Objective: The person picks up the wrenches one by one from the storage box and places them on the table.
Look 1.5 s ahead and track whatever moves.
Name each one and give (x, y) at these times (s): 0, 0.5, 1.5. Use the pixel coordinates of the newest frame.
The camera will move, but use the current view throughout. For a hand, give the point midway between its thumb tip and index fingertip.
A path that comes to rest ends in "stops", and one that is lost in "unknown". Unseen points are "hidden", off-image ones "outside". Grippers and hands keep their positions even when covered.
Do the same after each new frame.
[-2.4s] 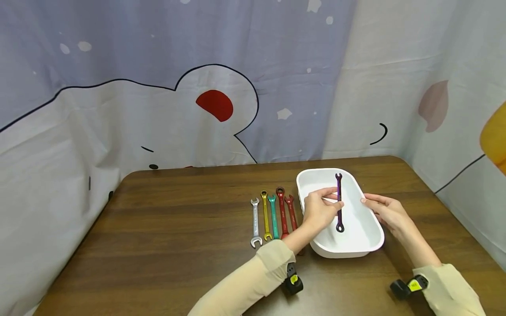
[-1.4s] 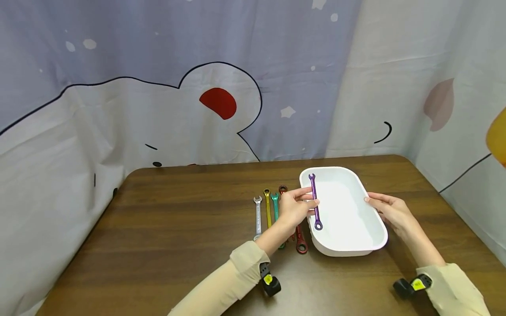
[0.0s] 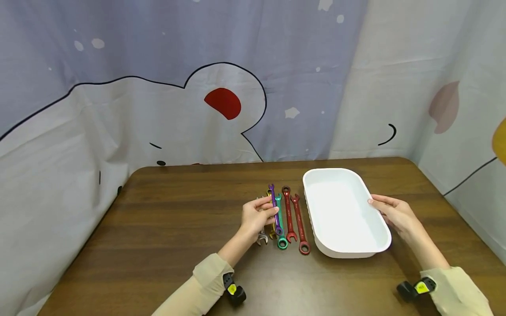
purple wrench: (275, 209) (262, 212) hidden
left hand: (273, 203) (261, 205) unknown

